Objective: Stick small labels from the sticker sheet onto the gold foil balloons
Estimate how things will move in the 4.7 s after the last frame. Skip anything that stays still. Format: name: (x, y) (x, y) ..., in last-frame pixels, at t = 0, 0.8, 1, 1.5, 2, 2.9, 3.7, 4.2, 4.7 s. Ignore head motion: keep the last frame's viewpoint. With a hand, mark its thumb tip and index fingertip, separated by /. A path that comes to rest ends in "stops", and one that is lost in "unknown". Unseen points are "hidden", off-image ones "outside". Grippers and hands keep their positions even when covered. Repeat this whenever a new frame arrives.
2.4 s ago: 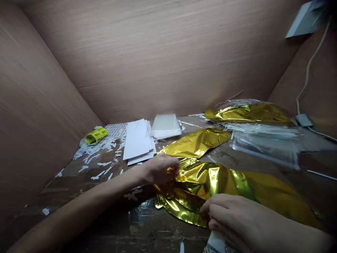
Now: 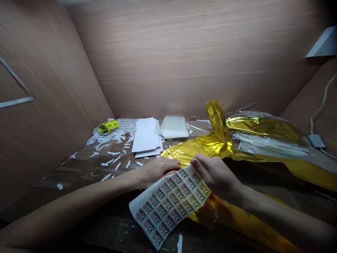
white CE label sticker sheet: (170, 204) (165, 199) (166, 201) (166, 205) (166, 211) (167, 204) stops
left hand: (179, 174)/(185, 173) (180, 173)/(182, 174) (180, 176)/(183, 174) (180, 176)/(184, 176) (176, 165)/(175, 165) (173, 167)/(170, 170) (173, 167)/(171, 170) unknown
right hand: (191, 162)/(198, 175) (185, 174)/(179, 172) (186, 173)/(180, 173) (186, 174)/(185, 177) (186, 178)/(186, 182) (186, 184)/(185, 188) stops

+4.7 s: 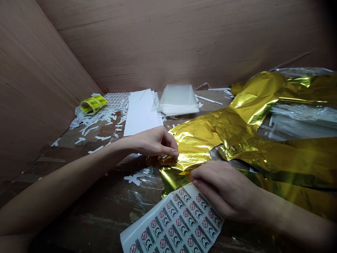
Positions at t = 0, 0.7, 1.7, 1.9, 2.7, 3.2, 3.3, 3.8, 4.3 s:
white CE label sticker sheet: (175, 224) (176, 225) (174, 233) (177, 227) (137, 140) (141, 151) (139, 156) (123, 232) (130, 227)
gold foil balloon: (196, 153) (196, 153) (196, 153) (196, 153) (196, 153) (196, 153) (196, 153) (220, 179) (227, 183)
right hand: (198, 183)/(195, 187) (197, 183)/(195, 188) (195, 183)/(195, 188) (196, 179)/(194, 184) (196, 222)/(193, 181) (201, 212)/(190, 193) (205, 208)/(199, 206) (197, 188)/(226, 190) (209, 171)/(209, 168)

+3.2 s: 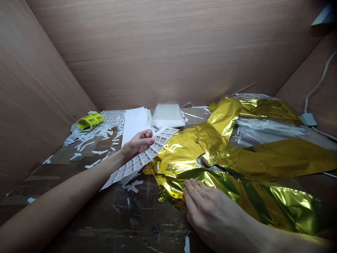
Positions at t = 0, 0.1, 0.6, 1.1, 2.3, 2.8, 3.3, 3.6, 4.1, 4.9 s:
white CE label sticker sheet: (141, 159) (140, 163) (131, 223) (134, 226) (134, 225) (142, 216) (166, 192) (169, 193) (169, 195) (184, 211)
gold foil balloon: (203, 174) (203, 174) (203, 174) (209, 176) hidden (253, 115) (260, 131) stops
left hand: (156, 142)/(147, 137) (156, 142)/(147, 138) (148, 208)/(180, 186) (149, 218)/(182, 180) (151, 219)/(179, 169) (159, 199)/(181, 168) (182, 174)/(180, 162) (183, 169)/(180, 168) (182, 168)/(179, 172) (173, 153)/(172, 156)
right hand: (193, 207)/(183, 193) (196, 202)/(191, 203) (187, 184)/(209, 184) (196, 171)/(196, 169) unknown

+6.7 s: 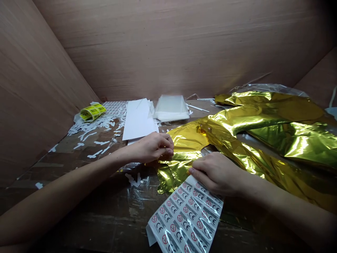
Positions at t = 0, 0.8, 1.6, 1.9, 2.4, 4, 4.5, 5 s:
white CE label sticker sheet: (186, 216) (186, 217) (175, 182) (162, 151) (156, 143) (140, 202) (145, 192) (143, 194)
gold foil balloon: (188, 152) (188, 152) (188, 152) (188, 152) (200, 159) hidden hidden (287, 75)
left hand: (172, 152)/(172, 159) (175, 160)/(173, 158) (181, 154)/(178, 148) (164, 137)/(166, 134) (155, 128)/(159, 125) (144, 201)/(175, 158) (145, 191)/(174, 156) (145, 190)/(174, 154)
right hand: (191, 171)/(203, 179) (191, 171)/(203, 179) (188, 155)/(199, 165) (186, 149)/(184, 133) (199, 191)/(189, 173) unknown

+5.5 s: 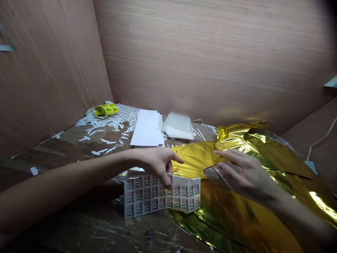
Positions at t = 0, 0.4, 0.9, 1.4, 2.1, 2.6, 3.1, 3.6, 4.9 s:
white CE label sticker sheet: (161, 195) (178, 191) (179, 196) (177, 197) (176, 204) (176, 201) (177, 202) (180, 212) (178, 214)
left hand: (166, 192)/(183, 165) (192, 181)/(188, 174) (191, 175)/(186, 180) (193, 180)/(189, 181) (192, 178)/(188, 184) (191, 181)/(191, 183) (193, 182)/(195, 182) (185, 165)/(182, 169) (185, 167)/(182, 173)
right hand: (226, 161)/(224, 153) (193, 173)/(190, 172) (198, 174)/(195, 179) (198, 177)/(195, 179) (196, 176)/(195, 184) (197, 175)/(196, 185) (197, 175)/(200, 188) (196, 181)/(204, 195) (196, 182)/(203, 196)

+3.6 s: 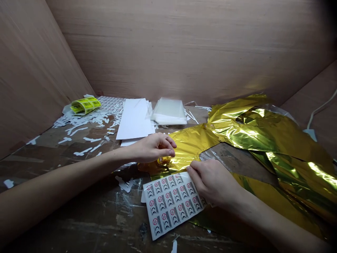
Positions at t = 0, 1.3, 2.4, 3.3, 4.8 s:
white CE label sticker sheet: (173, 202) (172, 204) (169, 188) (137, 194) (136, 217)
gold foil balloon: (187, 153) (187, 153) (187, 153) (204, 185) (273, 96)
left hand: (174, 154)/(173, 158) (175, 156)/(173, 162) (175, 176)/(177, 165) (135, 184)/(158, 174) (140, 209)/(174, 161)
right hand: (188, 168)/(198, 182) (188, 170)/(197, 182) (193, 154)/(192, 157) (197, 186)/(211, 189) (249, 102)/(245, 105)

